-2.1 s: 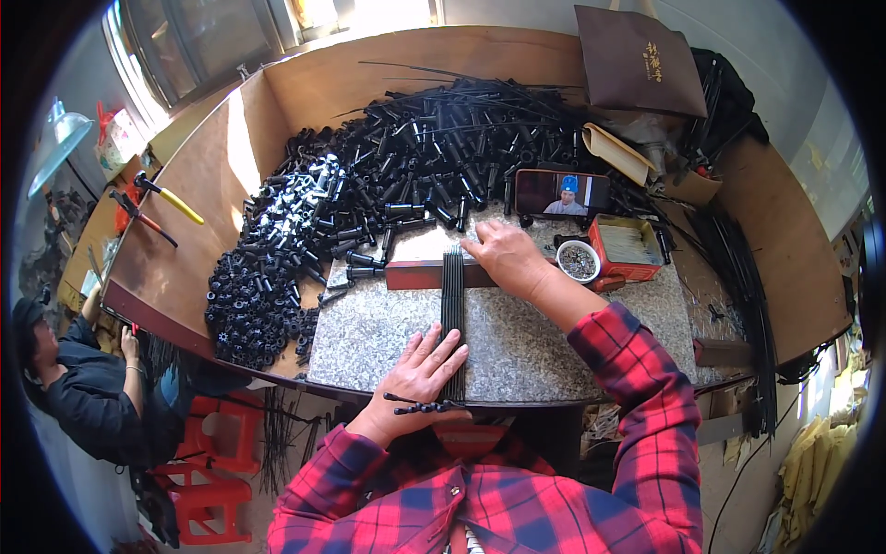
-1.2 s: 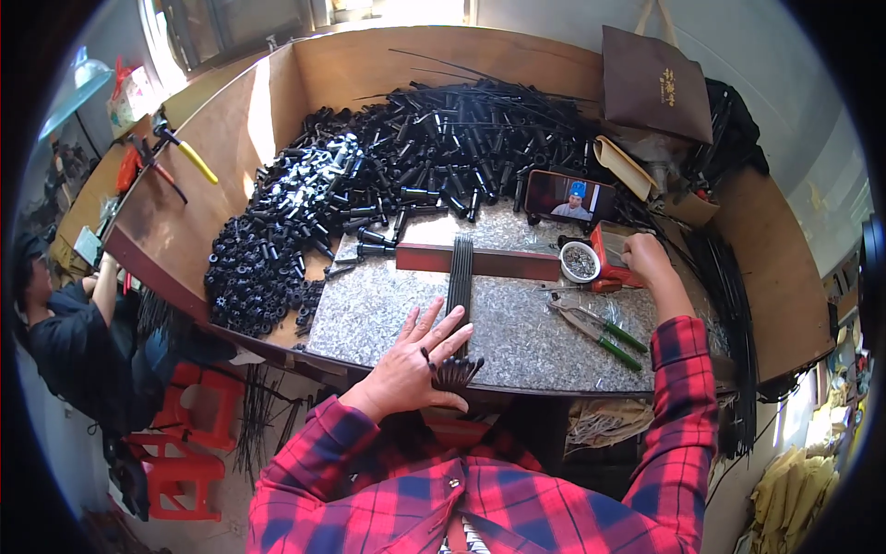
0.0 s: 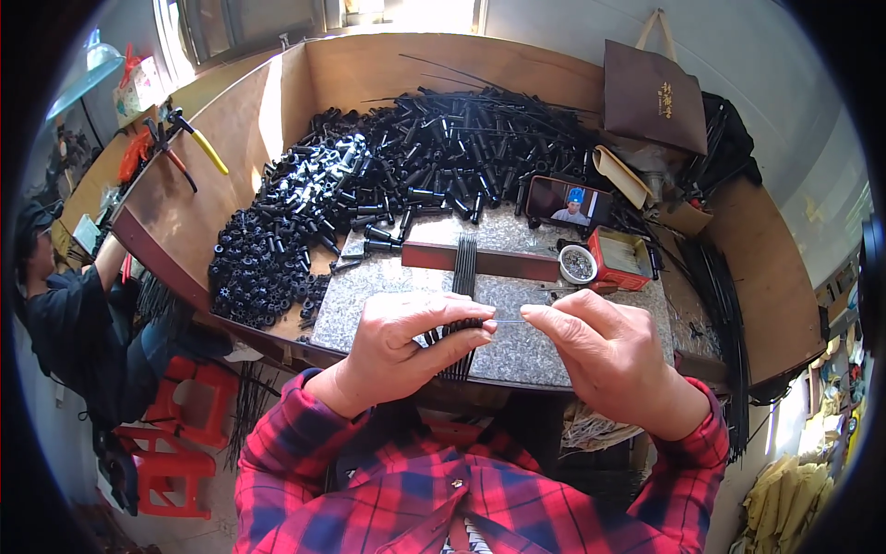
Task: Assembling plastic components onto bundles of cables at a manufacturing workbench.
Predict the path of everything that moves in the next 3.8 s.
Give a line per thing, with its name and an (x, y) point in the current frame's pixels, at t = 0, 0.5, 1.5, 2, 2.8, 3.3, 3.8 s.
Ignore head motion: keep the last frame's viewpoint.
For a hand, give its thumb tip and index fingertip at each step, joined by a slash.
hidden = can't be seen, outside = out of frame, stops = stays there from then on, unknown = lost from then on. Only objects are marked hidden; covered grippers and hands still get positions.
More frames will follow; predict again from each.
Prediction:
bundle of black umbrella ribs: (461, 316) (464, 315) (472, 313) (470, 318) (468, 329) (542, 261) (413, 319)
thin metal wire: (509, 312) (514, 313) (526, 325) (515, 337) (471, 330) (494, 369) (505, 386)
left hand: (483, 339)/(491, 311) (490, 343)/(497, 315) (494, 350)/(502, 321) (499, 381)/(508, 332) (462, 412)/(482, 341) (502, 348)/(492, 325) (373, 284)/(391, 291)
right hand: (561, 334)/(532, 309) (567, 336)/(536, 311) (565, 334)/(545, 311) (561, 356)/(537, 326) (510, 342)/(508, 317) (625, 143)/(614, 121) (454, 412)/(437, 388)

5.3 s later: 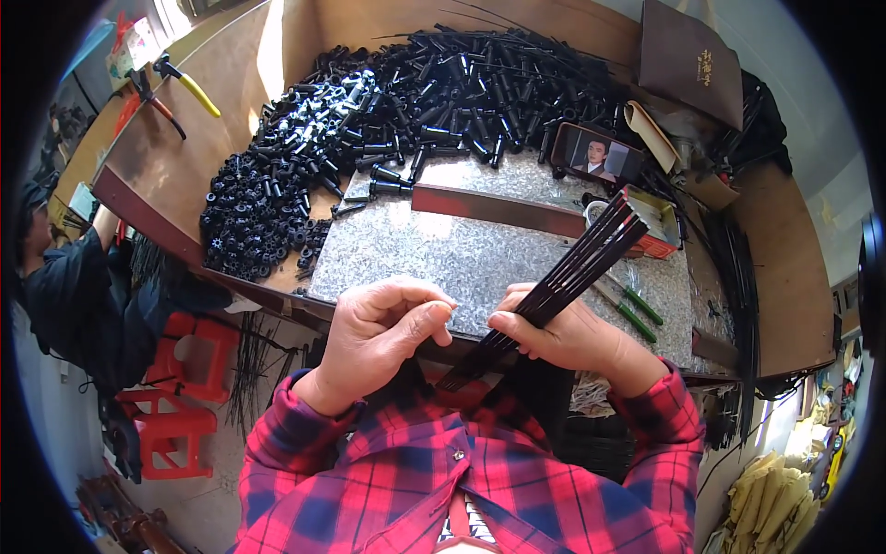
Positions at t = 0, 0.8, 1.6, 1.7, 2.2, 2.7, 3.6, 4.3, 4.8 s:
bundle of black umbrella ribs: (547, 298) (523, 308) (537, 282) (551, 310) (478, 340) (478, 342) (469, 343) stops
short black plastic notched cap: hidden hidden hidden hidden hidden hidden (447, 216) (445, 255) (450, 256)
left hand: (438, 313)/(449, 306) (420, 282)/(423, 272) (537, 291)/(557, 258) (547, 326)/(566, 261) (309, 203)/(312, 198) (307, 189)/(307, 187) (452, 216)/(457, 200) (436, 249)/(447, 225) (440, 252)/(451, 229)
right hand: (498, 320)/(501, 326) (479, 344)/(489, 344) (491, 336)/(470, 330) (479, 328)/(464, 318) (474, 300)/(475, 310) (477, 300)/(471, 309) (463, 307)/(461, 321) stops

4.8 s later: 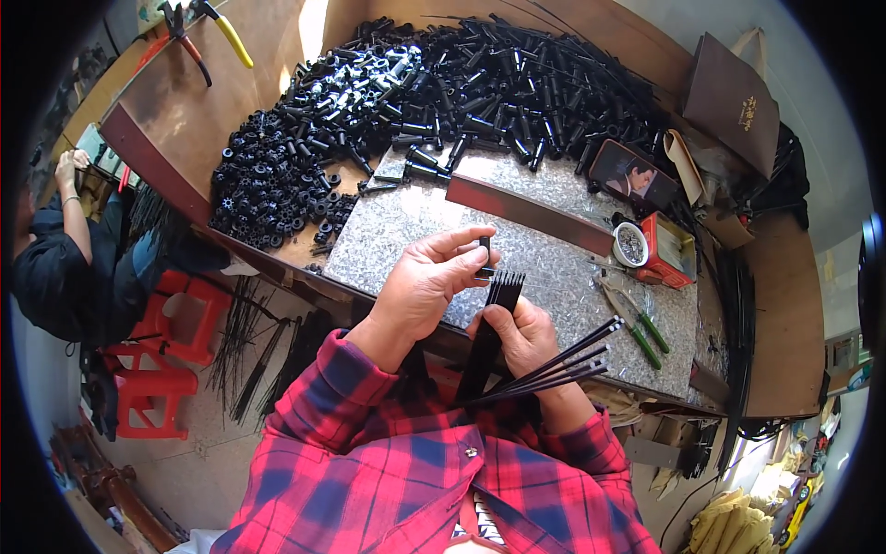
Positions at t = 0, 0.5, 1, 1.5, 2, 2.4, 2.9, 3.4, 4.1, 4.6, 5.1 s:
short black plastic notched cap: (485, 258) (486, 258) (488, 260) (479, 255) (486, 257) (487, 262) (483, 263) (474, 267) stops
left hand: (477, 252)/(489, 228) (480, 253)/(491, 231) (481, 258)/(493, 236) (475, 251)/(483, 227) (475, 251)/(487, 230) (477, 261)/(493, 240) (478, 291)/(485, 256) (468, 290)/(479, 266) (457, 280)/(475, 274) (452, 279)/(478, 274) (450, 275)/(477, 272)
right hand: (489, 305)/(480, 321) (489, 303)/(478, 317) (486, 305)/(478, 317) (484, 304)/(477, 320) (485, 304)/(478, 318) (483, 306)/(475, 317) (478, 311)/(473, 314) (478, 318)/(476, 312) (466, 318)/(466, 319) (472, 313)/(468, 314) (471, 316)/(460, 315)

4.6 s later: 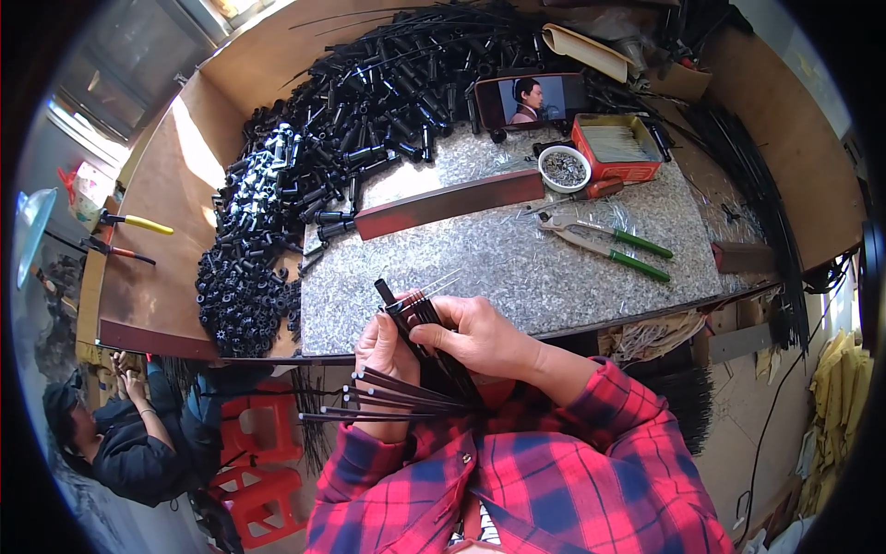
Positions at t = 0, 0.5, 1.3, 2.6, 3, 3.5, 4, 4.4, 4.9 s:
bundle of black umbrella ribs: (436, 363) (437, 363) (437, 362) (431, 359) (432, 363) (430, 344) (423, 340) (424, 336) (421, 368)
short black plastic notched cap: (388, 296) (390, 298) (392, 294) (414, 285) (415, 286) (417, 295) hidden hidden hidden
long black plastic runner sleeve: hidden hidden hidden (399, 147) (394, 232) (387, 263) (380, 271) (385, 272) (392, 272)
left hand: (375, 318)/(401, 299) (375, 314)/(405, 294) (378, 313)/(412, 293) (403, 303)/(439, 282) (399, 307)/(437, 284) (401, 308)/(438, 288) (391, 308)/(435, 294) (393, 310)/(437, 295) (386, 311)/(421, 303)
right hand: (416, 334)/(420, 334) (415, 338)/(411, 339) (416, 333)/(420, 333) (405, 143)/(400, 137) (391, 215)/(375, 195) (391, 260)/(364, 232) (385, 265)/(356, 240) (387, 266)/(360, 241) (413, 320)/(394, 289)

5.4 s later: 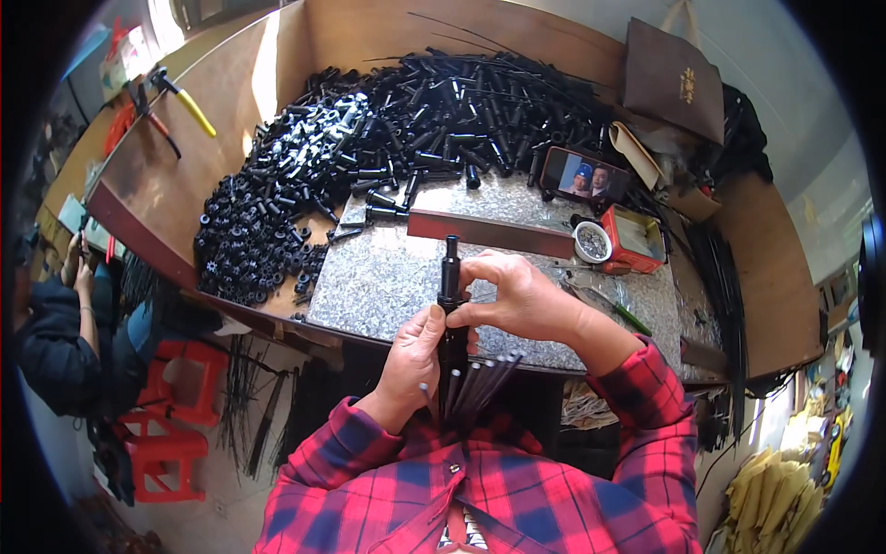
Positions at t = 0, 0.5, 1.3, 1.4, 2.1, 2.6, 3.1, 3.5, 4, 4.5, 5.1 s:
bundle of black umbrella ribs: (454, 371) (446, 366) (444, 365) (444, 366) (437, 357) (431, 362) (415, 345) (397, 346) (392, 348) (383, 355) (371, 346)
thin metal wire: hidden (454, 297) (459, 300) (460, 300) (457, 299) (448, 301) hidden hidden hidden hidden (382, 310)
long black plastic runner sleeve: (450, 273) (425, 269) (420, 277) (419, 276) (413, 281) (403, 287) (404, 254) (390, 256) (381, 258) (362, 271) (351, 288)
left hand: (436, 305)/(469, 304) (415, 303)/(442, 295) (413, 304)/(444, 289) (412, 304)/(445, 291) (424, 316)/(449, 288) (419, 317)/(441, 286) (364, 293)/(385, 270) (393, 297)/(386, 275) (388, 302)/(385, 281) (378, 311)/(370, 292) (362, 324)/(365, 287)
right hand: (459, 322)/(466, 297) (447, 317)/(452, 312) (448, 320)/(428, 326) (446, 320)/(428, 329) (445, 327)/(438, 343) (434, 334)/(443, 351) (420, 308)/(425, 322) (404, 310)/(415, 321) (398, 315)/(414, 325) (388, 330)/(403, 335) (381, 331)/(399, 339)

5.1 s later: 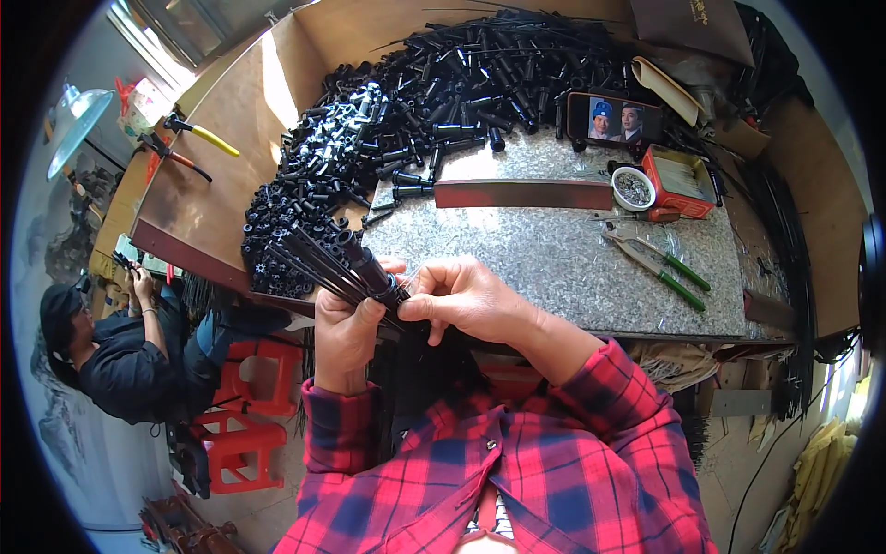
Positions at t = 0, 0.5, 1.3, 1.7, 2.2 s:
bundle of black umbrella ribs: (393, 321) (336, 273) (338, 303) (331, 314) (324, 339)
thin metal wire: (403, 285) hidden hidden (367, 302) (372, 318)
long black plastic runner sleeve: (368, 267) (353, 270) (339, 286) (336, 303) (329, 326)
left hand: (378, 301)/(383, 265) (390, 279)/(352, 252) (382, 290)/(365, 288) (376, 300)/(356, 296) (381, 321)/(352, 318)
right hand: (402, 306)/(424, 311) (376, 288)/(397, 286) (380, 307)/(392, 302) (377, 321)/(375, 328) (384, 339)/(382, 341)

